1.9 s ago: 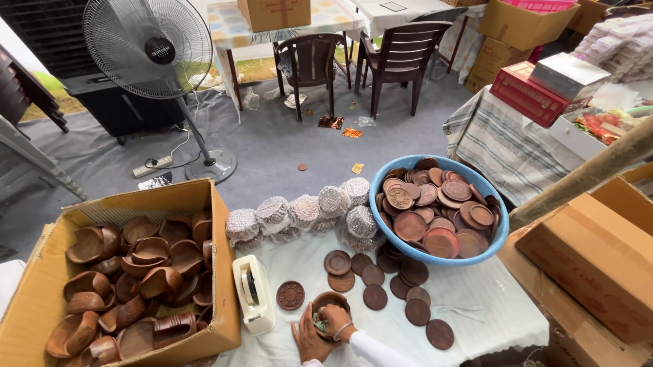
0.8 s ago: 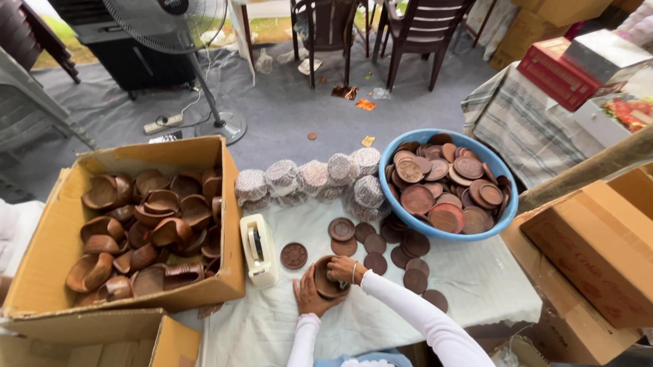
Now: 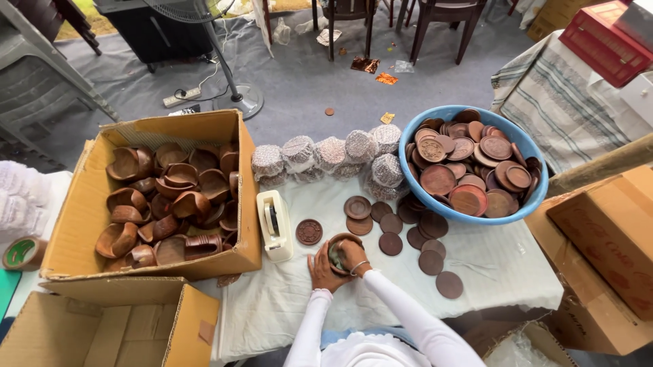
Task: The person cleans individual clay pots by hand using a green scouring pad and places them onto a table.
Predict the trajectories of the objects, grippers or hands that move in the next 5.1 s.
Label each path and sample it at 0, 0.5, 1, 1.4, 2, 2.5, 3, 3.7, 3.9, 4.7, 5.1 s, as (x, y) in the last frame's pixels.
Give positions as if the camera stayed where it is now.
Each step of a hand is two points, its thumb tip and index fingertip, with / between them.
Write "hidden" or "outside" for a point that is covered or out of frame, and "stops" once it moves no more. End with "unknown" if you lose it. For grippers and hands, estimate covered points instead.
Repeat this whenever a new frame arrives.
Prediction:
green scouring pad: (337, 256) (336, 260) (339, 264) (335, 259) (343, 270) (332, 260) (347, 270) (337, 266) (341, 270) (336, 256) (339, 251)
right hand: (338, 255)/(336, 248) (336, 262)/(334, 256) (343, 260)/(335, 258) (335, 255)/(335, 250) (344, 269)/(335, 265) (333, 251)/(337, 247) (341, 264)/(334, 260) (339, 260)/(334, 253) (340, 264)/(334, 259) (338, 254)/(336, 247) (341, 243)/(338, 237)

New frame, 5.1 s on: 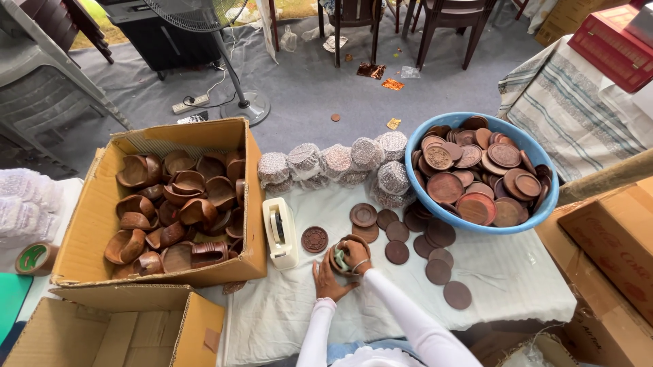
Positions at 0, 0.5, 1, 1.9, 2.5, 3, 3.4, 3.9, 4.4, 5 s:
green scouring pad: (341, 258) (340, 272) (345, 275) (351, 274) (341, 271) (343, 248) stops
right hand: (343, 250)/(339, 244) (340, 266)/(336, 261) (345, 269)/(338, 267) (346, 269)/(339, 268) (346, 265)/(340, 259) (346, 258)/(342, 251) (347, 267)/(340, 255) (347, 261)/(344, 254) (347, 261)/(345, 257) (347, 270)/(338, 264)

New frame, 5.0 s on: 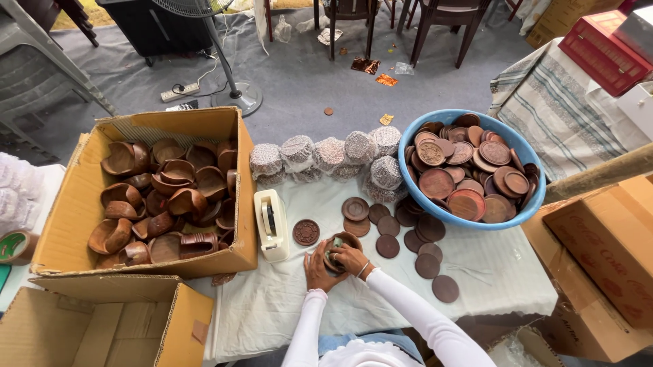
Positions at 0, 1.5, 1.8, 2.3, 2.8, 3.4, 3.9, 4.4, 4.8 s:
green scouring pad: (337, 244) hidden (333, 247) (335, 261) (336, 258) (338, 247) (335, 247) (335, 262) (329, 258)
right hand: (338, 261)/(330, 256) (339, 260)/(338, 259) (336, 247)/(333, 244) (339, 260)/(335, 260) (340, 257)/(336, 254) (338, 259)/(333, 254) (336, 245)/(334, 239) (340, 265)/(333, 265) (332, 253)/(331, 251)

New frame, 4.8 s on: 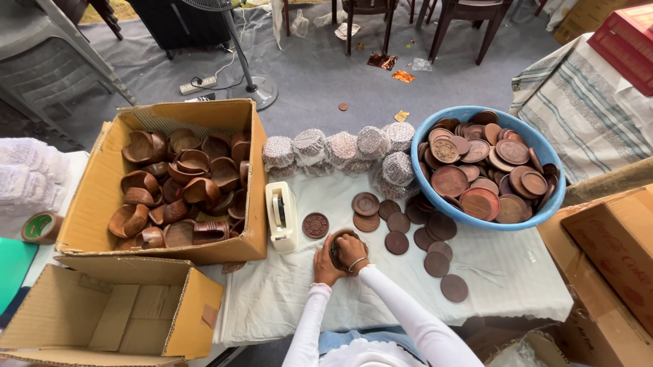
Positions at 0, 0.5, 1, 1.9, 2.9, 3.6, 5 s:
green scouring pad: (336, 252) (347, 254) (342, 248) (343, 241) hidden (341, 243) (358, 239)
left hand: (355, 273)/(329, 233) (350, 273)/(330, 236) (357, 272)/(330, 231) (382, 297)/(368, 262) (392, 332)/(359, 295) (361, 272)/(338, 229) (360, 273)/(330, 230)
right hand: (339, 247)/(338, 245) (350, 258)/(345, 255) (348, 253)/(341, 250) (345, 242)/(346, 238) (344, 259)/(344, 251) (340, 246)/(343, 240) (356, 239)/(359, 234)

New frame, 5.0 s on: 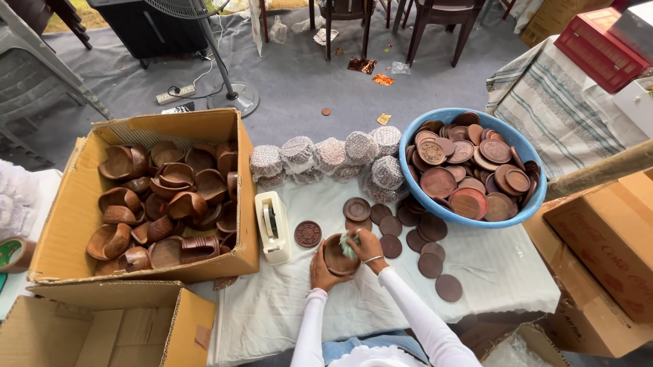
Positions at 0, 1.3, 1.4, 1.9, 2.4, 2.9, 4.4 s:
green scouring pad: (348, 244) (335, 239) (330, 241) (331, 241) (343, 235) (348, 235) (354, 266)
right hand: (345, 244)/(348, 238) (340, 238)/(335, 234) (336, 239)/(330, 235) (334, 240)/(329, 238) (349, 238)/(344, 228) (350, 242)/(348, 232) (354, 272)/(351, 261)

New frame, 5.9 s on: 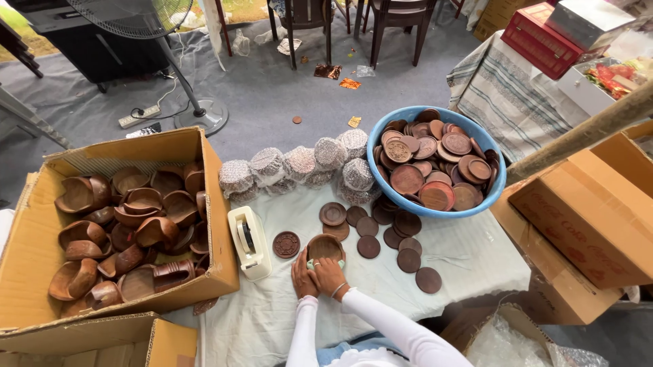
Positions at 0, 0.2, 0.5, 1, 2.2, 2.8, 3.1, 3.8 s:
round brown clay pot: (324, 253) (324, 256) (322, 257) (310, 253) (316, 257) stops
green scouring pad: (314, 264) (318, 271) (323, 275) (320, 254) (340, 253) hidden hidden hidden
left hand: (315, 265)/(304, 246) (325, 274)/(304, 246) (316, 260)/(303, 242) (303, 250)/(296, 240) (309, 254)/(312, 236) (321, 254)/(322, 231) (323, 263)/(333, 240) (332, 249)/(328, 237)
right hand: (309, 270)/(314, 261) (317, 279)/(318, 266) (321, 283)/(321, 269) (320, 259)/(321, 247) (325, 268)/(319, 263) (320, 272)/(318, 265) (326, 270)/(321, 265) (317, 276)/(317, 266)

